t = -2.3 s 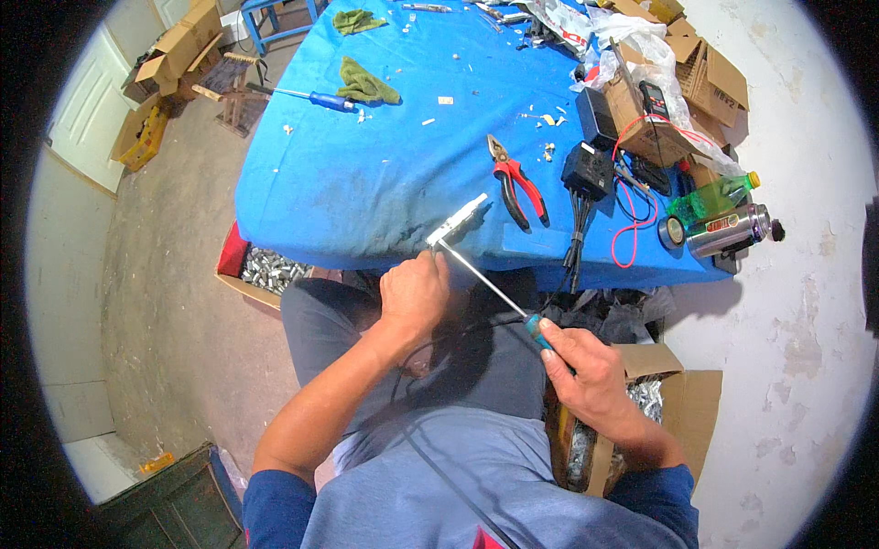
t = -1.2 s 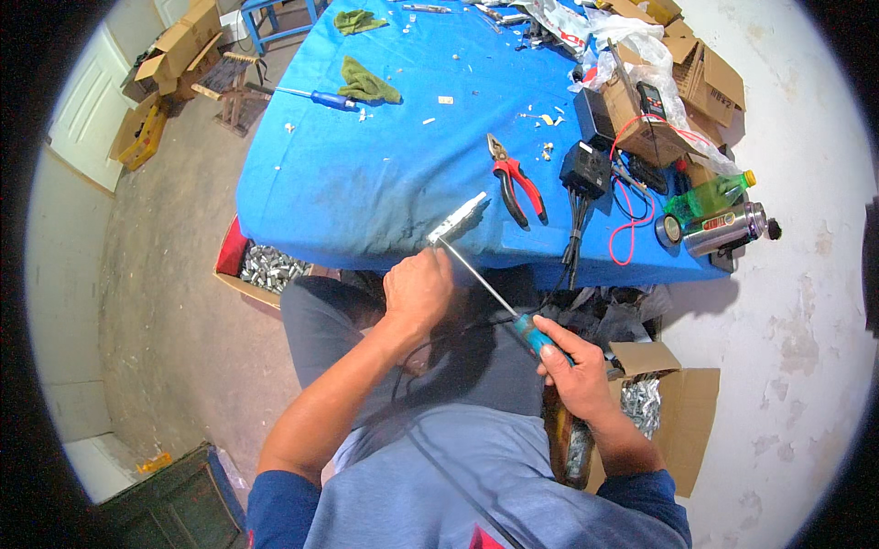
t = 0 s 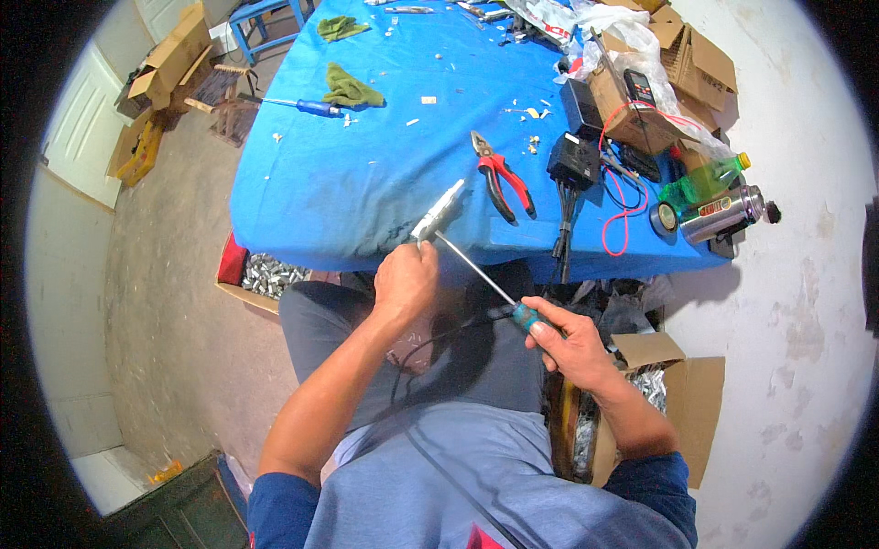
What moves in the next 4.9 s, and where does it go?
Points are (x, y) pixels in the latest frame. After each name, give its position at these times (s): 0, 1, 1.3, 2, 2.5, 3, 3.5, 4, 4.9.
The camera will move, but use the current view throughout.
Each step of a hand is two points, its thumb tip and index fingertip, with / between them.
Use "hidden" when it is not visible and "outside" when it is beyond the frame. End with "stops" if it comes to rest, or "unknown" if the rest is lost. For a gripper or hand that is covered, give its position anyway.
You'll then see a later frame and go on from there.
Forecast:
teal-handled screwdriver: (500, 291) (496, 298) (502, 297) (503, 288) (507, 295) (498, 296) (504, 295) (509, 291) (514, 277)
silver-white metal part: (437, 213) (435, 213) (443, 218) (446, 214) (450, 212) (449, 210) (449, 198) (452, 199) (439, 202)
left hand: (427, 242)/(418, 267) (436, 246)/(428, 272) (442, 250)/(435, 274) (435, 240)/(432, 274) (438, 238)/(434, 272) (441, 240)/(436, 272) (451, 241)/(447, 271) (451, 242)/(441, 264) (443, 265)/(443, 259)
right hand: (534, 328)/(524, 305) (535, 334)/(521, 309) (540, 328)/(527, 305) (541, 324)/(531, 298) (546, 333)/(535, 311) (536, 334)/(525, 313) (532, 334)/(530, 303) (531, 330)/(527, 299) (543, 312)/(540, 281)

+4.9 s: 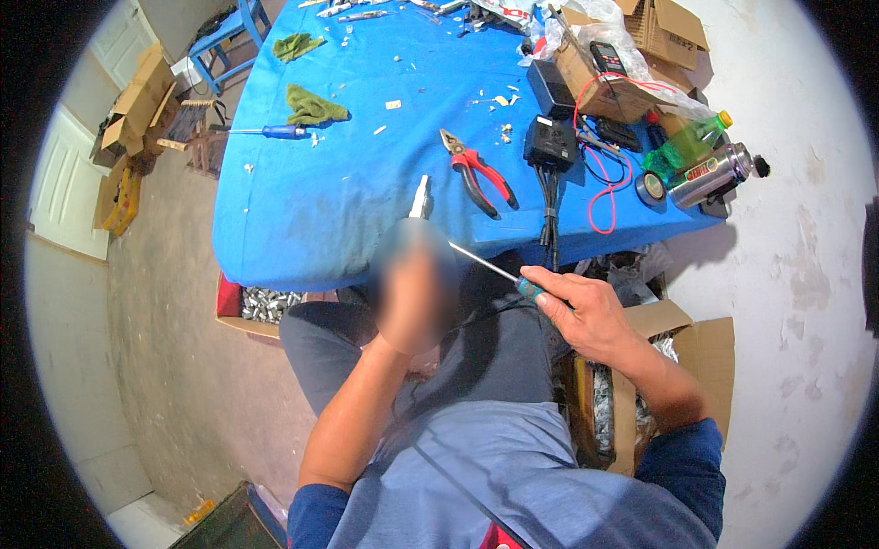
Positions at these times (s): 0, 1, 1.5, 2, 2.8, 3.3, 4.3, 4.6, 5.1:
teal-handled screwdriver: (503, 273) (487, 259) (490, 273) (481, 198) (437, 205) (457, 206) (499, 282) (493, 285) (491, 282)
silver-white metal part: (419, 206) (409, 215) (411, 216) (422, 230) (434, 246) (426, 237) (418, 231) (413, 232) (411, 231)
left hand: (432, 269)/(432, 262) (425, 246)/(434, 274) (423, 247)/(426, 272) (427, 264)/(428, 290) (443, 284)/(428, 301) (434, 277)/(426, 296) (398, 262)/(402, 295) (385, 256)/(390, 290) (382, 255)/(387, 290)
right hand: (537, 305)/(530, 273) (539, 288)/(526, 266) (532, 292)/(518, 281) (496, 254)/(500, 238) (447, 255)/(446, 245) (475, 263)/(483, 236) (542, 326)/(536, 291) (538, 327)/(531, 293) (534, 321)/(524, 287)

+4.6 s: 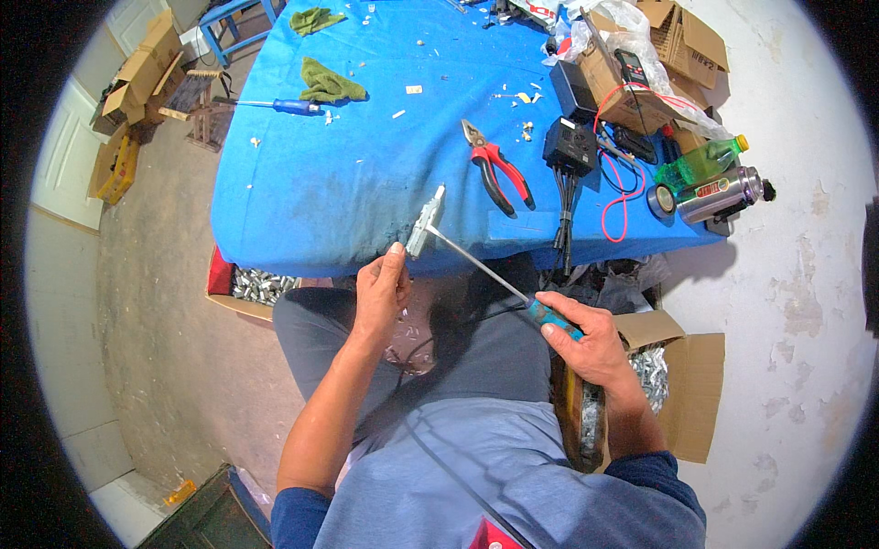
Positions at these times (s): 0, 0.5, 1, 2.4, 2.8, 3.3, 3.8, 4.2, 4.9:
teal-handled screwdriver: (505, 284) (505, 281) (502, 261) (489, 253) (503, 254) (506, 254) (494, 245) stops
left hand: (395, 246)/(397, 282) (391, 244)/(394, 281) (391, 244)/(395, 282) (380, 238)/(379, 271) (390, 241)/(389, 270) stops
right hand: (548, 330)/(544, 295) (545, 324)/(538, 289) (560, 301)/(543, 271) (544, 288)/(526, 257) (566, 280)/(545, 260) (567, 277)/(546, 256) (556, 272)/(538, 249) (558, 268)/(539, 244) (553, 276)/(535, 249)

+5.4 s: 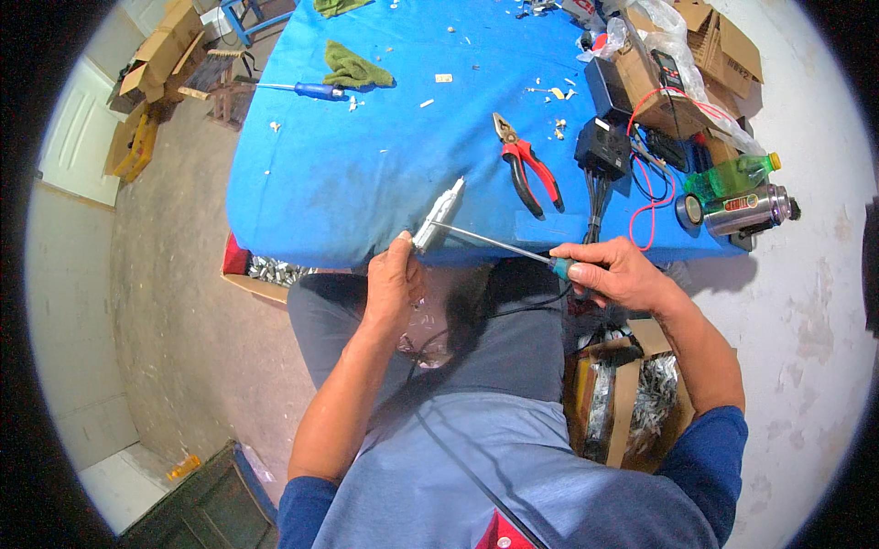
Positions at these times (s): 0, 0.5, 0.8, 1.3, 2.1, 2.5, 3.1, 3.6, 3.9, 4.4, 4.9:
teal-handled screwdriver: (522, 253) (525, 248) (526, 255) (483, 199) (431, 255) (414, 211) (529, 280) (519, 268) (520, 260) (521, 253) (497, 235)
silver-white metal part: (438, 215) (441, 215) (443, 216) (457, 225) (466, 284) (443, 271) (420, 228) (419, 227) (421, 226) (427, 225) (446, 233)
left hand: (403, 232)/(401, 269) (404, 231)/(400, 268) (408, 231)/(402, 264) (425, 246)/(424, 277) (408, 266)/(419, 295) (451, 282)/(442, 313) (422, 240)/(422, 277) (425, 241)/(427, 275) (428, 241)/(428, 275) (434, 242)/(429, 270) (452, 251)/(441, 272)
right hand: (573, 273)/(556, 260) (574, 283)/(556, 257) (571, 271)/(555, 263) (471, 267)/(479, 263) (507, 290)/(494, 272) (464, 238)/(462, 222) (586, 325)/(572, 292) (573, 310)/(558, 279) (575, 302)/(560, 271) (575, 300)/(560, 265) (561, 269)/(535, 240)

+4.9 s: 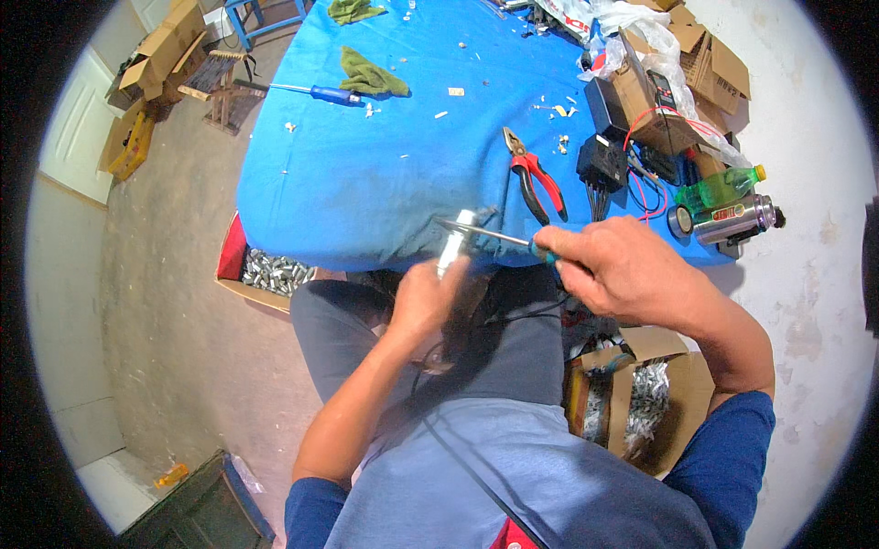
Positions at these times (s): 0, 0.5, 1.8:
teal-handled screwdriver: (515, 240) (553, 242) (535, 240)
right hand: (574, 271)/(550, 246) (613, 269)/(595, 249) (592, 275)/(575, 251)

